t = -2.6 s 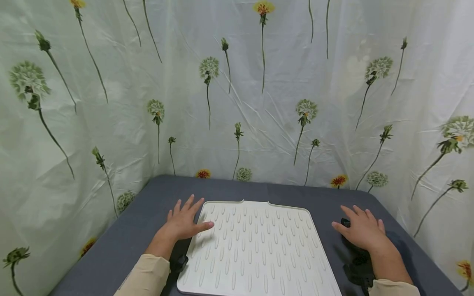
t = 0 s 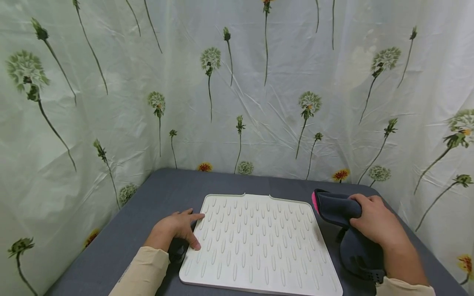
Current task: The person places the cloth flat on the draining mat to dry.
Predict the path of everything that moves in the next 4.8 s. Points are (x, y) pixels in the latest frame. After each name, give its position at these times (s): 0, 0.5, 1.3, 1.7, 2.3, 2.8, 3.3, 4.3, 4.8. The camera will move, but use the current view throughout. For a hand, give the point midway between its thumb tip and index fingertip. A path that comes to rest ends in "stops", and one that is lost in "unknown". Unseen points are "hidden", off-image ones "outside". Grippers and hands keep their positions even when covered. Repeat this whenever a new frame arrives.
dark blue cloth with pink underside: (351, 227) (322, 220) (269, 224) (262, 234) (269, 236) (269, 236) (269, 236) (271, 235) (271, 232)
right hand: (352, 209) (321, 206) (269, 216) (258, 226) (278, 218) (293, 214) (297, 223) (302, 239) (303, 233)

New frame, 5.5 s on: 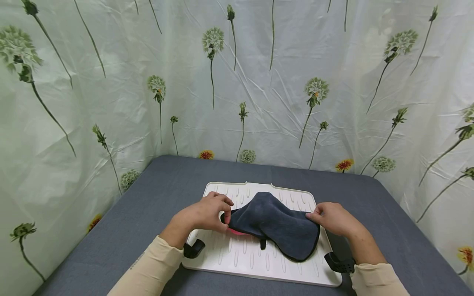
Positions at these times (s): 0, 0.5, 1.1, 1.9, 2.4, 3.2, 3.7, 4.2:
dark blue cloth with pink underside: (273, 222) (274, 223) (273, 225) (271, 231) stops
left hand: (222, 229) (217, 229) (212, 230) (213, 239) (228, 219) (241, 215) stops
right hand: (310, 221) (314, 220) (314, 222) (313, 226) (308, 228) (318, 260) (315, 257) (316, 250)

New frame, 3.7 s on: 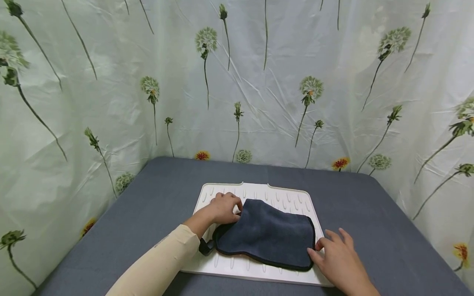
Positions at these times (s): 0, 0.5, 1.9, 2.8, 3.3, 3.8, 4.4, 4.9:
left hand: (238, 217) (237, 219) (226, 210) (216, 210) (214, 208) (222, 199) (230, 210) (229, 213)
right hand: (311, 257) (312, 250) (314, 254) (314, 257) (315, 238) (301, 214) (293, 227) (294, 229)

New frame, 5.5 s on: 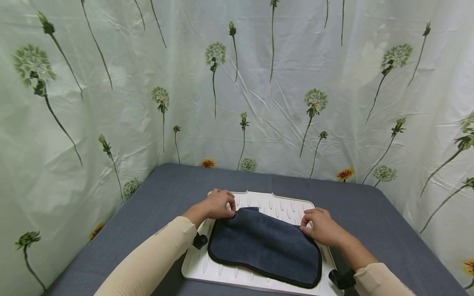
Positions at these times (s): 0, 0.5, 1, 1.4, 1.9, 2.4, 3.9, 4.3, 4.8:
left hand: (232, 216) (227, 214) (223, 213) (219, 212) (216, 214) (218, 214) (222, 254) stops
right hand: (300, 233) (301, 230) (302, 230) (304, 229) (302, 232) (301, 229) (274, 228) (273, 234) (273, 237)

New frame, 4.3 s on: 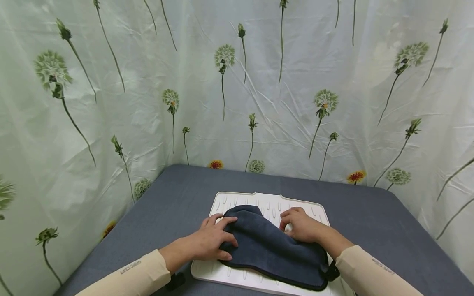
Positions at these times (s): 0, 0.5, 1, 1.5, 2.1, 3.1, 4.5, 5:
left hand: (231, 256) (232, 257) (232, 257) (232, 257) (232, 258) (232, 259) (241, 209) (239, 205)
right hand: (281, 236) (281, 240) (285, 245) (284, 245) (289, 234) (297, 222) (284, 269) (291, 286)

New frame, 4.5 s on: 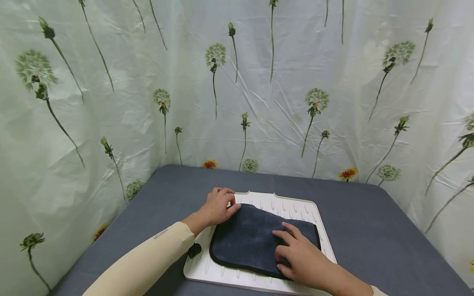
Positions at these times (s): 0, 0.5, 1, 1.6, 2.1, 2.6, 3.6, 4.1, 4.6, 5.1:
left hand: (234, 209) (232, 205) (230, 211) (233, 213) (233, 214) (224, 200) (223, 200) (222, 210) (219, 255) (214, 265)
right hand: (277, 268) (283, 284) (300, 284) (305, 282) (305, 283) (307, 283) (308, 281) (309, 282) (314, 285) (313, 282)

